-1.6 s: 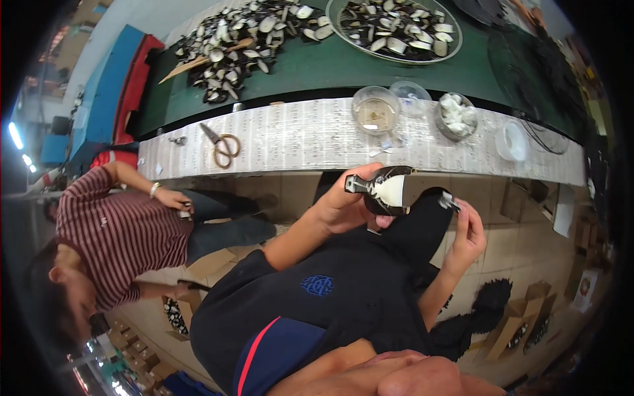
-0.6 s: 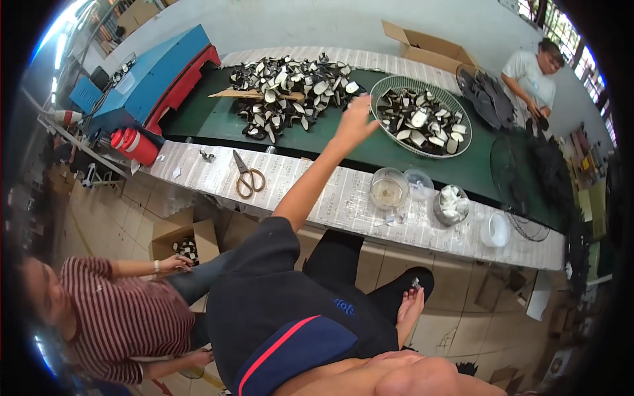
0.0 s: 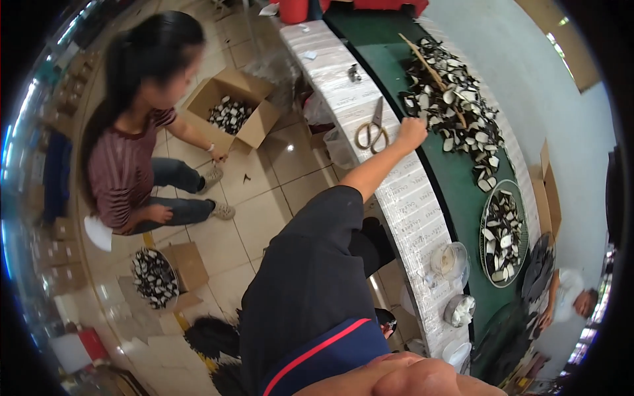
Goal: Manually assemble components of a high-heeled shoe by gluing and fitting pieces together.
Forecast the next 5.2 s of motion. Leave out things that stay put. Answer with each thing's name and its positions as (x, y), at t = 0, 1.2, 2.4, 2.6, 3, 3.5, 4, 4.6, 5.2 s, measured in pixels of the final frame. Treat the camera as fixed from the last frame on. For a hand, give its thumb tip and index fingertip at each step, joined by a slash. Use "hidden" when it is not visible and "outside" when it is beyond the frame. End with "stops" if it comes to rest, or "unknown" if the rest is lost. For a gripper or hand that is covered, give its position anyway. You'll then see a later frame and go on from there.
black shoe heel with white top: (421, 118) (339, 190) (321, 227) (350, 237) (371, 244) (424, 279) (438, 303) (438, 300) (446, 298)
metal clip with white pad: hidden (391, 338) (382, 330) (383, 317) (396, 309) (430, 324) (446, 319) (448, 317) (437, 341)
left hand: (425, 131)/(420, 129) (336, 196)/(339, 195) (328, 218)/(330, 223) (347, 219)/(350, 229) (365, 237)/(367, 236) (420, 277)/(426, 274) (436, 299)/(440, 297) (438, 296)/(441, 290) (451, 291)/(452, 292)
right hand: (393, 332)/(390, 325) (390, 344)/(389, 337) (384, 335)/(383, 330) (386, 325)/(382, 320) (398, 318)/(396, 311) (432, 335)/(431, 328) (437, 329)/(449, 329) (439, 328)/(451, 327) (440, 349)/(440, 342)

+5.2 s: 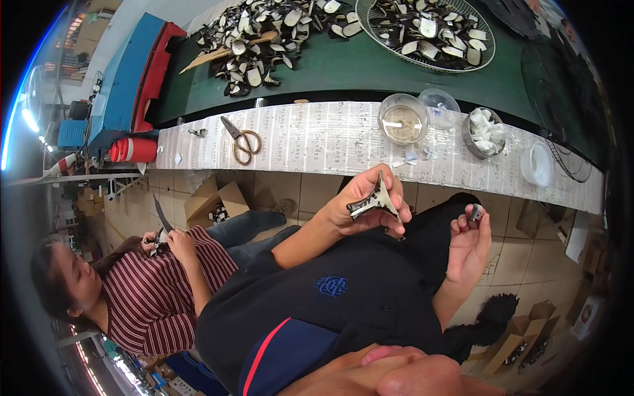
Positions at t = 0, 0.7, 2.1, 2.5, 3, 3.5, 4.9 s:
black shoe heel with white top: (377, 201) (400, 202) (399, 190) (372, 208) (384, 190) (389, 195) (404, 225)
metal clip with white pad: (475, 213) (419, 253) (397, 227) (457, 221) (451, 223) (447, 229) (398, 250)
left hand: (366, 194)/(384, 182) (381, 206)/(393, 189) (382, 196)/(388, 182) (366, 205)/(371, 187) (365, 205)/(395, 175) (368, 197)/(408, 191) (388, 228)/(400, 208)
right hand: (489, 218)/(479, 210) (426, 270)/(436, 258) (402, 246)/(409, 233) (481, 227)/(471, 217) (460, 229)/(450, 222) (462, 237)/(451, 230) (408, 268)/(413, 262)

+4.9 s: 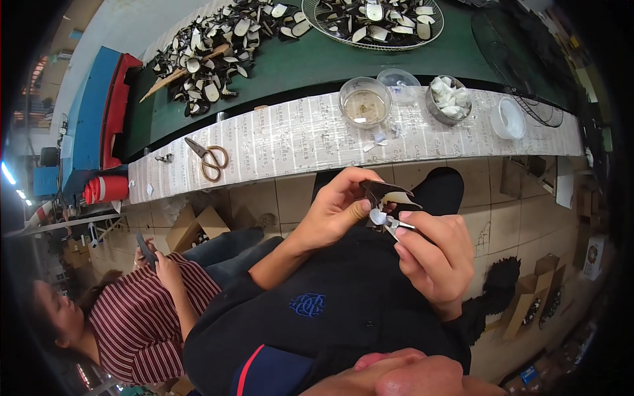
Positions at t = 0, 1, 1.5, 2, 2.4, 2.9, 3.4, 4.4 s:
black shoe heel with white top: (387, 198) (412, 194) (415, 191) (413, 193) (409, 193) (410, 192) (407, 185) (409, 184)
metal clip with white pad: (387, 222) (432, 195) (451, 177) (461, 182) (431, 190) (446, 177) (452, 187) (460, 195)
left hand: (371, 205)/(379, 182) (407, 211)/(405, 191) (406, 207)/(405, 189) (399, 204)/(400, 190) (400, 206)/(399, 191) (399, 206)/(397, 190) (394, 198)/(394, 186) (394, 194)/(391, 183)
right hand: (403, 240)/(408, 229) (440, 212)/(446, 202) (455, 194)/(463, 185) (472, 200)/(477, 190) (439, 207)/(446, 197) (447, 197)/(455, 188) (460, 207)/(467, 198) (465, 212)/(473, 205)

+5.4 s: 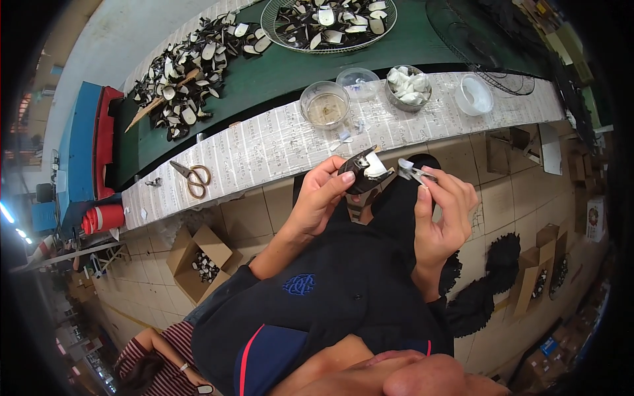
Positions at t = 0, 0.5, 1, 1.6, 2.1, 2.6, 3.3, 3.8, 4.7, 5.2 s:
black shoe heel with white top: (366, 170) (361, 169) (362, 168) (361, 168) (362, 166) (359, 169) (322, 28) hidden hidden hidden
metal clip with white pad: (413, 171) (392, 172) (399, 169) (395, 169) (410, 165) (381, 171) (432, 158) (406, 181) (411, 178) (413, 178)
left hand: (350, 174)/(354, 175) (349, 175)/(353, 171) (349, 174)/(352, 169) (349, 173)/(353, 169) (346, 170)/(353, 171) (347, 172)/(353, 170) (328, 47)/(307, 30) outside outside unknown
right hand: (422, 186)/(429, 179) (401, 188)/(408, 180) (408, 186)/(415, 178) (404, 186)/(411, 178) (416, 180)/(424, 173) (390, 186)/(396, 178) (446, 169)/(446, 163) (417, 185)/(412, 182) (423, 186)/(421, 183) (424, 185)/(420, 182)

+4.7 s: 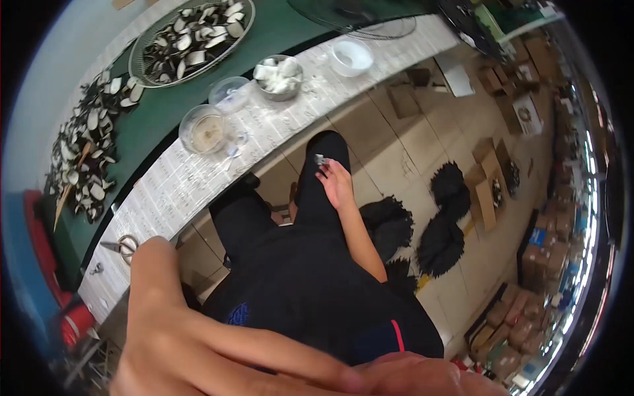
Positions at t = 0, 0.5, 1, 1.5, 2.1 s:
metal clip with white pad: (321, 161) (323, 160) (326, 165) (330, 157) (213, 112)
right hand: (336, 164)/(332, 162) (336, 163)/(331, 161) (338, 168)/(333, 166) (341, 156)/(335, 157) (218, 111)/(218, 108)

